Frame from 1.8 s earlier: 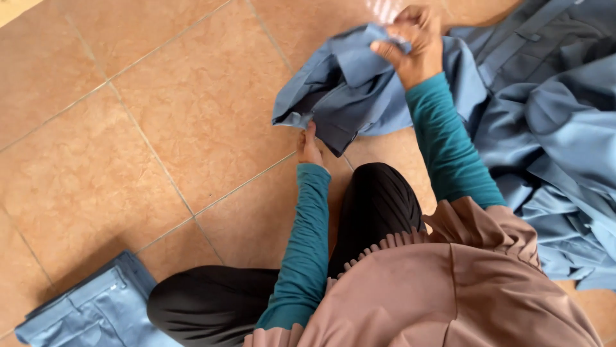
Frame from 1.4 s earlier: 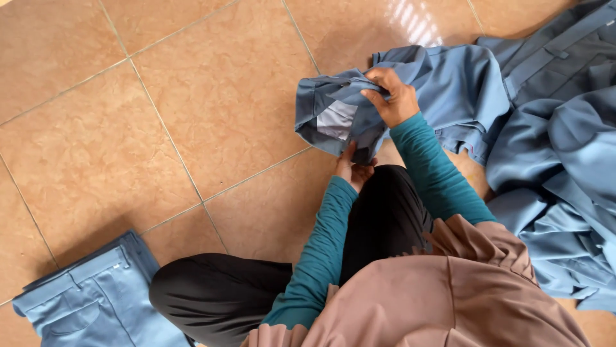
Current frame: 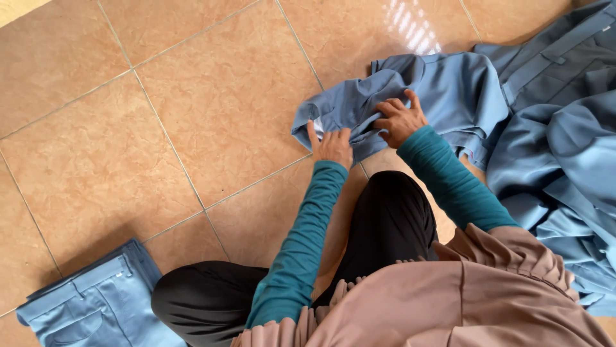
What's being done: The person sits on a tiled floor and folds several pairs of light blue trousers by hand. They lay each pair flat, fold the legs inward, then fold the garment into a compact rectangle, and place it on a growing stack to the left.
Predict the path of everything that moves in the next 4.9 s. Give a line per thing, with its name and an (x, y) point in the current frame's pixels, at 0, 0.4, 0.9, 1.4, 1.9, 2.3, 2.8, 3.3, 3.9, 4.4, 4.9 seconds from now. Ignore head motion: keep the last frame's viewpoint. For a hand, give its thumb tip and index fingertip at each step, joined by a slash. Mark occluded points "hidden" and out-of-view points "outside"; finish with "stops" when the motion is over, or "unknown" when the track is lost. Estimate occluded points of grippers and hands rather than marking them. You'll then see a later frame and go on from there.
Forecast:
light blue trousers: (409, 96) (380, 105) (330, 102) (288, 142) (243, 161) (228, 174) (228, 176) (194, 142) (214, 163) (213, 165) (260, 160)
left hand: (348, 149)/(345, 136) (274, 97)/(267, 91) (162, 102)/(144, 82) (256, 191)/(263, 200) (163, 210)/(173, 221) (204, 213)/(160, 223) (249, 198)/(242, 190) (143, 192)/(145, 189) (235, 192)/(232, 183) (263, 173)/(259, 158) (343, 158)/(338, 143)
right hand: (381, 132)/(378, 126) (393, 97)/(406, 89) (354, 107)/(359, 109) (276, 198)/(270, 197) (311, 174)/(302, 166) (337, 135)/(322, 127) (352, 102)/(326, 76) (380, 77)/(362, 71) (384, 114)/(393, 101) (363, 117)/(372, 108) (450, 102)/(450, 99)

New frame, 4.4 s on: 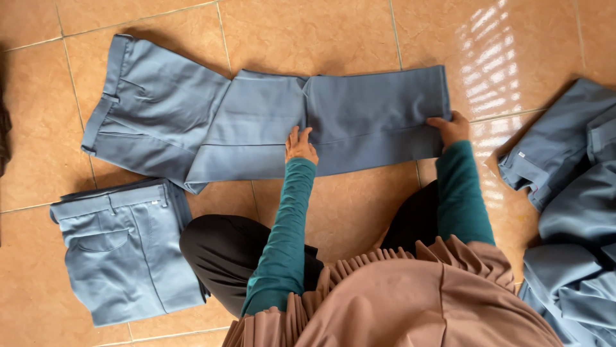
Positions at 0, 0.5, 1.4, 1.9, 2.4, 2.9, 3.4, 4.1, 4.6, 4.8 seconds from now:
light blue trousers: (265, 123) (322, 133) (279, 118) (270, 118) (270, 118) (270, 118) (266, 124) (305, 151) (313, 140) (301, 140)
left hand: (309, 146)/(310, 130) (393, 154)/(394, 138) (304, 136)/(296, 135) (314, 125)/(305, 107) (315, 126)/(308, 107) (315, 128)/(308, 109) (306, 144)/(292, 127) (302, 139)/(327, 136) (276, 152)/(270, 141) (266, 145)/(248, 129)
right hand: (427, 119)/(437, 113) (552, 131)/(553, 127) (372, 132)/(373, 119) (309, 133)/(309, 112) (396, 97)/(421, 78) (383, 140)/(396, 122) (413, 146)/(412, 137) (323, 155)/(339, 120) (322, 179)/(322, 168) (330, 161)/(331, 151)

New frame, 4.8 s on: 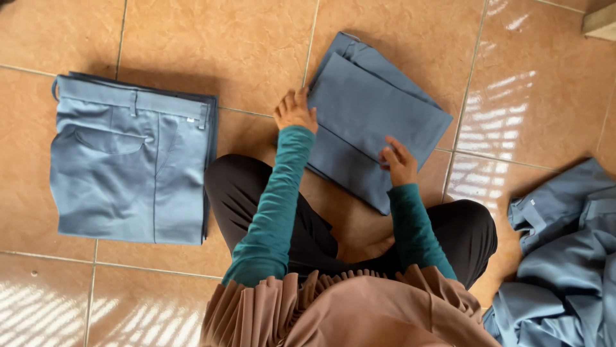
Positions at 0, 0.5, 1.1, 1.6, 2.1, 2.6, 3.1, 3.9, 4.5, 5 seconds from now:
light blue trousers: (373, 120) (373, 120) (373, 120) (377, 119) (377, 139) (345, 171) (386, 113) (385, 124) stops
left hand: (315, 111)/(305, 88) (343, 116)/(343, 96) (344, 116)/(346, 96) (325, 140)/(296, 119) (331, 154)/(307, 142) (357, 183)/(325, 166) (378, 182)/(369, 203) (365, 190)/(366, 196) (359, 123)/(358, 105) (349, 109)/(340, 88)
right hand: (386, 148)/(387, 139) (386, 123)/(396, 105) (361, 160)/(380, 142) (400, 144)/(411, 124) (372, 203)/(400, 159) (368, 187)/(361, 172) (378, 175)/(387, 166) (415, 173)/(432, 161) (428, 145)/(442, 136) (435, 116)/(444, 122)

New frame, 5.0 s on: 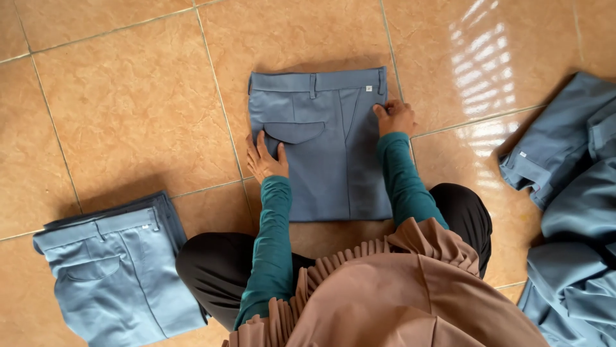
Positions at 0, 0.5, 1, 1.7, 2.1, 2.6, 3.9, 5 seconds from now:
light blue trousers: (322, 145) (327, 145) (337, 143) (164, 185) (111, 284) (119, 297) stops
left hand: (280, 145)/(260, 132) (285, 146)/(262, 148) (286, 146)/(273, 145) (117, 191)/(108, 206) (69, 300)/(56, 305) (98, 284)/(42, 302) (147, 235)/(119, 232) (259, 169)/(239, 152)
right hand: (374, 107)/(386, 109) (370, 124)/(392, 112) (373, 125)/(389, 118) (194, 167)/(200, 149) (141, 272)/(168, 230) (179, 249)/(178, 222) (151, 229)/(139, 210) (260, 167)/(266, 145)

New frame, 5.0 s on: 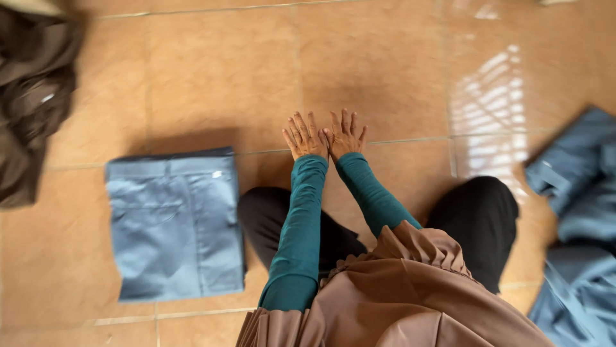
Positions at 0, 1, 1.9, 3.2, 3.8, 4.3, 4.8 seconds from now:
light blue trousers: hidden outside outside outside outside outside (572, 134)
left hand: (323, 131)/(310, 112) (582, 216)/(594, 197) (523, 123)/(496, 113) (521, 198)/(535, 164) (462, 106)/(469, 95) (475, 88)/(472, 77) (363, 131)/(362, 124)
right hand: (325, 129)/(332, 112) outside outside outside (585, 98)/(574, 90) (589, 87)/(599, 64) (467, 99)/(457, 95)

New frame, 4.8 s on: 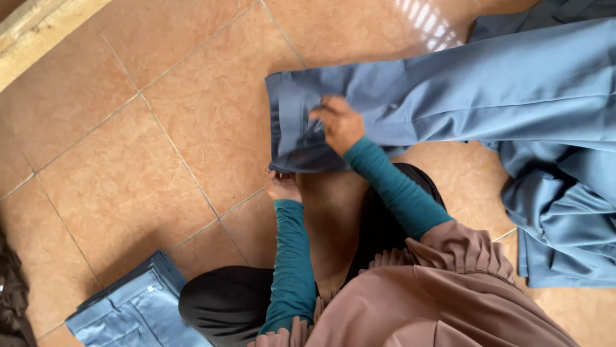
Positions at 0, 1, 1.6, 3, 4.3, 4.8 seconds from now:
light blue trousers: (443, 96) (348, 145) (258, 169) (209, 192) (213, 188) (215, 184)
left hand: (272, 170)/(272, 160) (203, 201)/(184, 217) (233, 188)/(244, 198) (283, 206)/(282, 200) (252, 146)/(252, 137) (253, 139)/(248, 132)
right hand: (325, 112)/(312, 113) (324, 181)/(300, 171) (287, 195)/(266, 182) (370, 130)/(386, 117) (386, 137)/(400, 126) (384, 141)/(400, 127)

